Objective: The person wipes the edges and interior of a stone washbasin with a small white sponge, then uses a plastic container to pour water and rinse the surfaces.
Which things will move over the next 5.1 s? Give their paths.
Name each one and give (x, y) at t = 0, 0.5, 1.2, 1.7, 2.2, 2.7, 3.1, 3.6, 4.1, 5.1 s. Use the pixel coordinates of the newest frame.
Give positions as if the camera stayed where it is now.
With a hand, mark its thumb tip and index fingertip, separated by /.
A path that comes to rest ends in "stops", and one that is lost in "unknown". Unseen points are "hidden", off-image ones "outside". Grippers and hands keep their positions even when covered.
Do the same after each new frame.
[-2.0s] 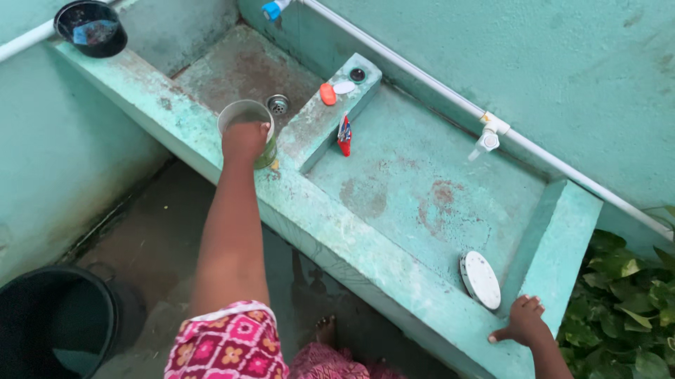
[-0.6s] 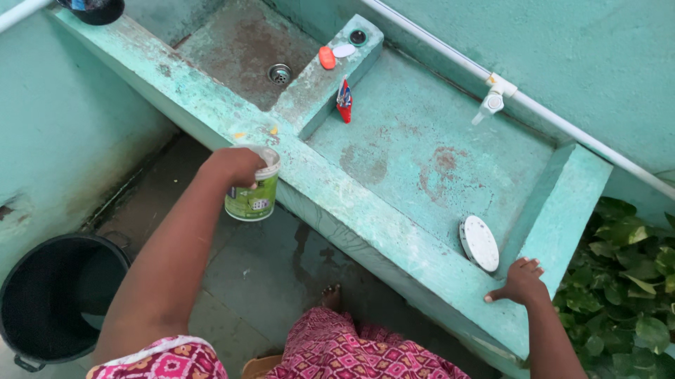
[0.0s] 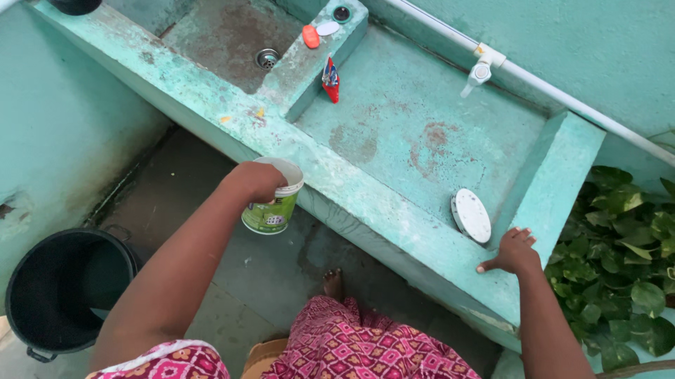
green plastic paint container: (272, 198) (291, 215) (328, 235) (352, 262) (370, 278) (382, 277) (388, 284) (401, 293) (413, 308) (479, 324)
left hand: (266, 200)/(283, 190) (289, 212)/(301, 209) (325, 234)/(337, 234) (346, 259)/(361, 253) (364, 279)/(381, 270) (372, 276)/(386, 275) (387, 291)/(399, 283) (397, 304)/(409, 296) (426, 306)/(429, 300) (454, 304)/(467, 282)
right hand: (479, 275)/(519, 228) (478, 275)/(519, 230) (480, 280)/(522, 236) (474, 279)/(516, 236) (473, 281)/(516, 238) (471, 277)/(512, 242) (438, 263)/(453, 242) (421, 261)/(428, 239) (429, 247)/(433, 262) (484, 343)/(490, 334)

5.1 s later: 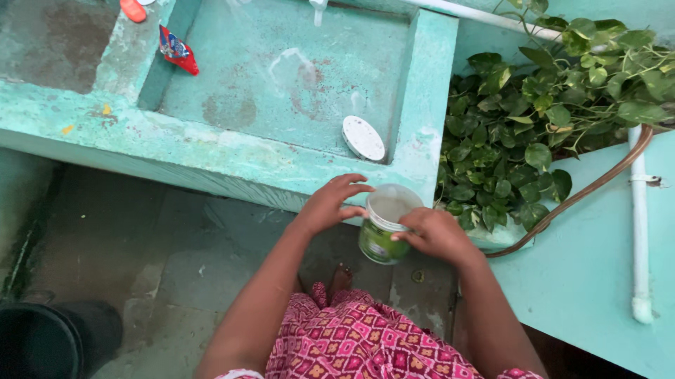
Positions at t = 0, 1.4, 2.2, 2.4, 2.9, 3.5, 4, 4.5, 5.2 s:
green plastic paint container: (388, 224) (440, 224) (453, 197) (449, 183) (467, 106) (463, 86) (469, 85) (451, 127) (437, 210)
left hand: (362, 216)/(368, 191) (344, 166)/(322, 139) (346, 165)/(327, 136) (346, 164)/(327, 136) (344, 159)/(328, 134) (342, 158)/(326, 133) (341, 155)/(325, 132) (341, 158)/(325, 134) (340, 162)/(325, 140)
right hand: (396, 239)/(402, 229) (438, 216)/(447, 208) (454, 187)/(466, 183) (449, 164)/(458, 164) (468, 107)/(483, 106) (468, 61)/(478, 64) (476, 78)/(489, 76) (456, 113)/(466, 112) (430, 199)/(439, 192)

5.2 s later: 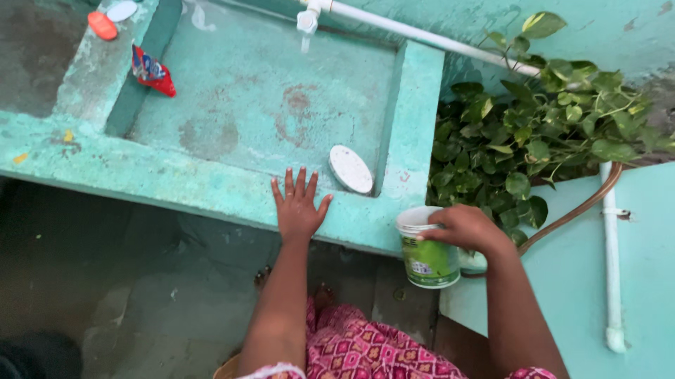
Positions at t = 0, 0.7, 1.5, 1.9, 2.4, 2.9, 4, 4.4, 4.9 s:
green plastic paint container: (428, 248) (371, 249) (288, 223) (257, 214) (232, 199) (168, 203) (201, 182) (272, 192) (319, 208)
left hand: (330, 195)/(314, 172) (305, 212)/(311, 191) (204, 173)/(177, 153) (202, 171)/(161, 154) (171, 164)/(140, 145) (144, 171)/(106, 159) (165, 157)/(149, 139) (191, 160)/(165, 141) (217, 160)/(198, 140)
right hand: (421, 239)/(429, 229) (360, 255)/(372, 241) (287, 233)/(302, 214) (230, 212)/(242, 190) (225, 214)/(243, 192) (156, 218)/(172, 192) (198, 189)/(220, 174) (266, 177)/(284, 172) (315, 178)/(329, 182)

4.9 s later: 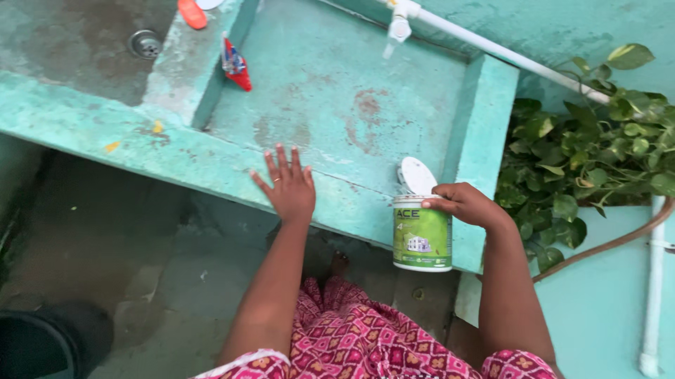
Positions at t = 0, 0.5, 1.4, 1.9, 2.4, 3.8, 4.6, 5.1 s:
green plastic paint container: (423, 233) (480, 195) (477, 140) (438, 134) (384, 131) (231, 117) (57, 2) (140, 70)
left hand: (308, 169)/(292, 148) (314, 170)/(300, 150) (320, 171)/(305, 155) (320, 171)/(305, 155) (317, 169)/(301, 153) (195, 141)/(158, 125) (191, 134)/(152, 116) (175, 126)/(140, 110)
right hand: (425, 203)/(431, 206) (490, 165)/(487, 178) (504, 116)/(486, 125) (460, 128)/(449, 132) (384, 150)/(389, 140) (288, 125)/(294, 115) (184, 14)/(171, 12) (181, 74)/(178, 75)

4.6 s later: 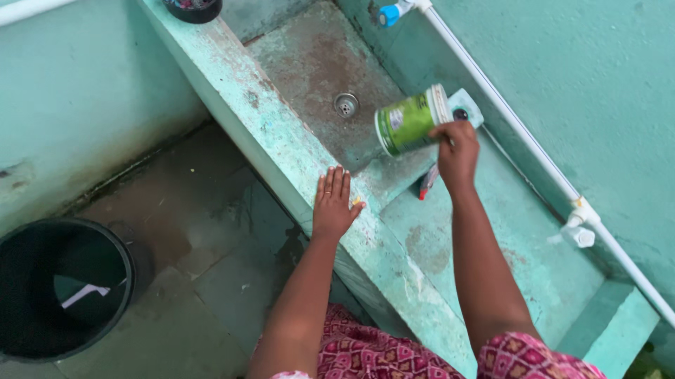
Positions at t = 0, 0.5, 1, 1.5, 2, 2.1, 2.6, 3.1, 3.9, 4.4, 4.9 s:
green plastic paint container: (412, 121) (355, 127) (355, 115) (348, 104) (348, 104) (348, 104) (348, 104) (356, 119) (361, 126) stops
left hand: (364, 202)/(346, 171) (364, 195)/(348, 167) (364, 194)/(349, 168) (364, 195)/(349, 169) (363, 189)/(349, 167) (362, 189)/(348, 168) (360, 191)/(345, 166) (362, 193)/(348, 168) (363, 193)/(351, 168) (365, 198)/(353, 172) (391, 201)/(394, 193)
right hand: (443, 135)/(437, 130) (365, 132)/(361, 131) (360, 140)/(353, 138) (405, 26)/(390, 33) (384, 11)/(394, 21) (379, 22)/(397, 21) (392, 38)/(390, 34) (357, 153)/(363, 152) (394, 43)/(392, 44) (448, 123)/(446, 123) (465, 244)/(463, 244)

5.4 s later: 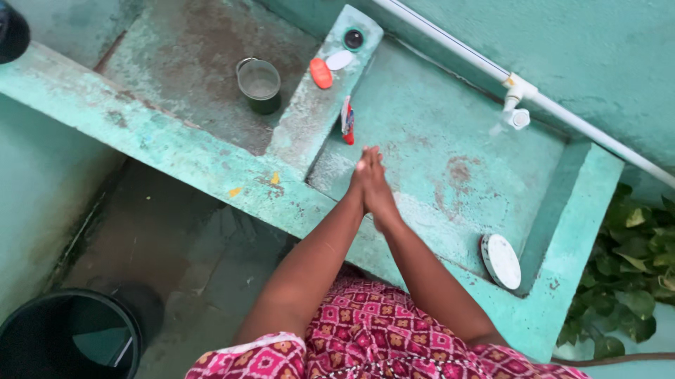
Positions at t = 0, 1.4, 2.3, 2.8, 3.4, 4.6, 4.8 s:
left hand: (367, 151)/(377, 149) (321, 197)/(301, 159) (329, 207)/(303, 159) (323, 202)/(303, 162) (209, 139)/(164, 146) (204, 133)/(159, 141) (204, 133)/(160, 142)
right hand: (362, 164)/(374, 151) (354, 154)/(357, 128) (368, 129)/(360, 124) (311, 148)/(305, 132) (314, 169)/(305, 131) (223, 121)/(227, 123) (253, 123)/(257, 121)

